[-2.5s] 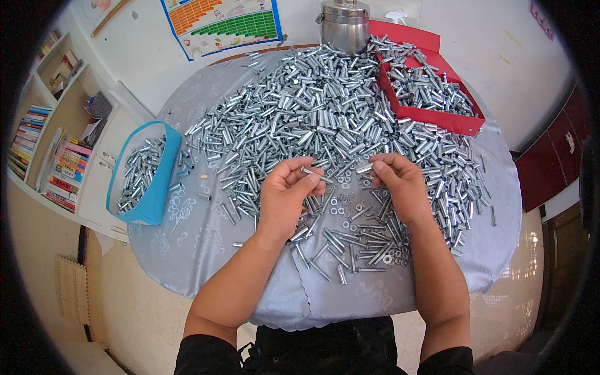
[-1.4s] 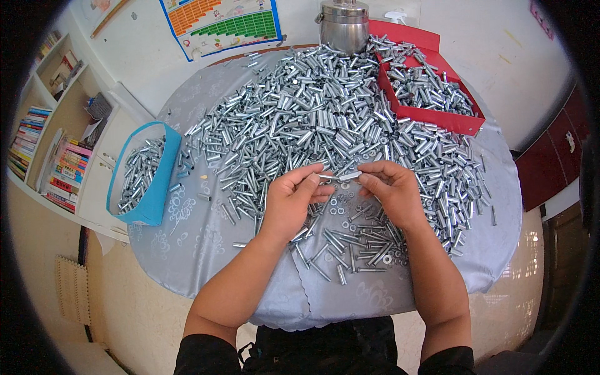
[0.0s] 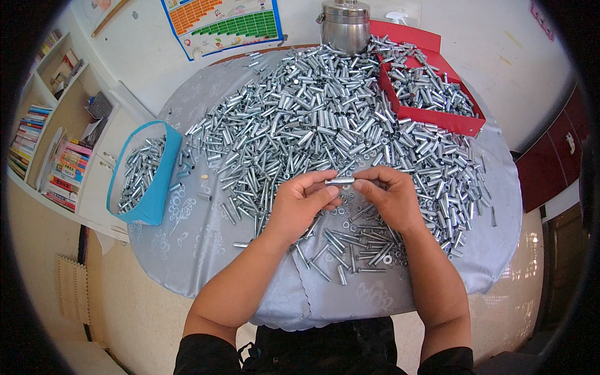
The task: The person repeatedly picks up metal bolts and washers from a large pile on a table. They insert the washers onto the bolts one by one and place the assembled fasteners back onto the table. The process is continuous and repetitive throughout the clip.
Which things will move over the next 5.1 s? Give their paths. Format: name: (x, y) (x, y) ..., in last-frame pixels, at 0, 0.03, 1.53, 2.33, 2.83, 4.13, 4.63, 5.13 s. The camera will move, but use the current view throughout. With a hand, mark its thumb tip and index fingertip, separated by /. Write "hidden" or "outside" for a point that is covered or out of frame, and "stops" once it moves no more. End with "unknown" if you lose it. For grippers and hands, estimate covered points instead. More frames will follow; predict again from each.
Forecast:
right hand: (357, 187)/(357, 180) (357, 186)/(357, 180) (370, 195)/(372, 187) (359, 191)/(360, 179) (364, 202)/(363, 196) (364, 183)/(366, 179) (359, 187)/(360, 183) (357, 189)/(359, 179)

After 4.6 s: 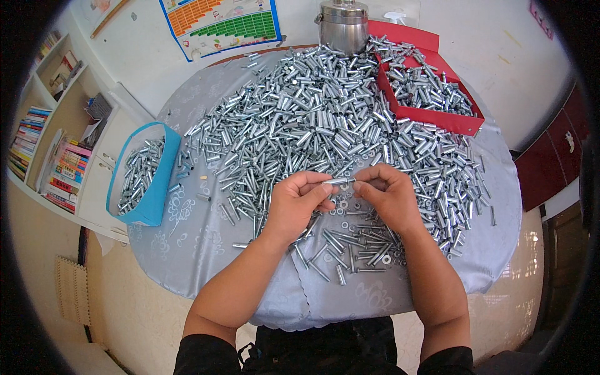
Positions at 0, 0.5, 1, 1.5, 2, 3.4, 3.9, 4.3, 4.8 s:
right hand: (358, 187)/(359, 183) (356, 189)/(358, 179) (363, 209)/(360, 203) (365, 196)/(363, 186) (361, 184)/(361, 179) (361, 176)/(357, 179) (360, 181)/(359, 189) (359, 186)/(359, 185) (358, 184)/(355, 184)

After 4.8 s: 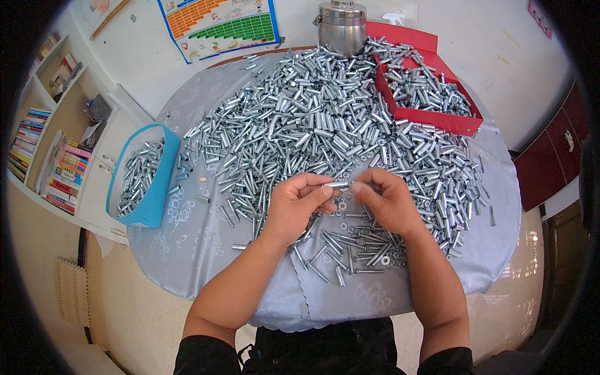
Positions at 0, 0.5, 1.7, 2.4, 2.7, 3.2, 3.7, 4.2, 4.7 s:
left hand: (327, 189)/(332, 180) (328, 188)/(331, 179) (314, 177)/(315, 167) (305, 174)/(308, 166) (298, 169)/(301, 162) (312, 183)/(312, 177) (320, 192)/(317, 184) stops
right hand: (356, 185)/(354, 186) (358, 179)/(356, 188) (356, 190)/(354, 188) (397, 154)/(385, 139) (395, 156)/(382, 157) (384, 161)/(375, 164) (391, 157)/(381, 163) (414, 150)/(401, 154) (393, 175)/(393, 165)

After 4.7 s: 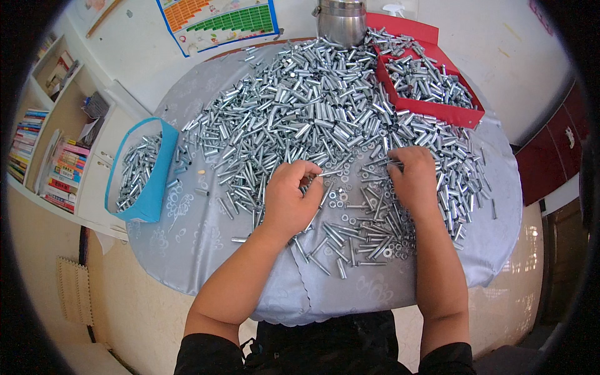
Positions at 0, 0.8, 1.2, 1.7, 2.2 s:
steel sleeve tube: hidden (365, 167) (358, 172) (343, 176) (333, 168)
left hand: (318, 181)/(316, 173) (323, 179)/(323, 172) (326, 182)/(326, 174) (331, 187)/(333, 170) (322, 175)/(322, 165)
right hand: (395, 167)/(395, 156) (367, 174)/(367, 164) (362, 180)/(362, 170) (358, 183)/(357, 170) (362, 183)/(358, 176)

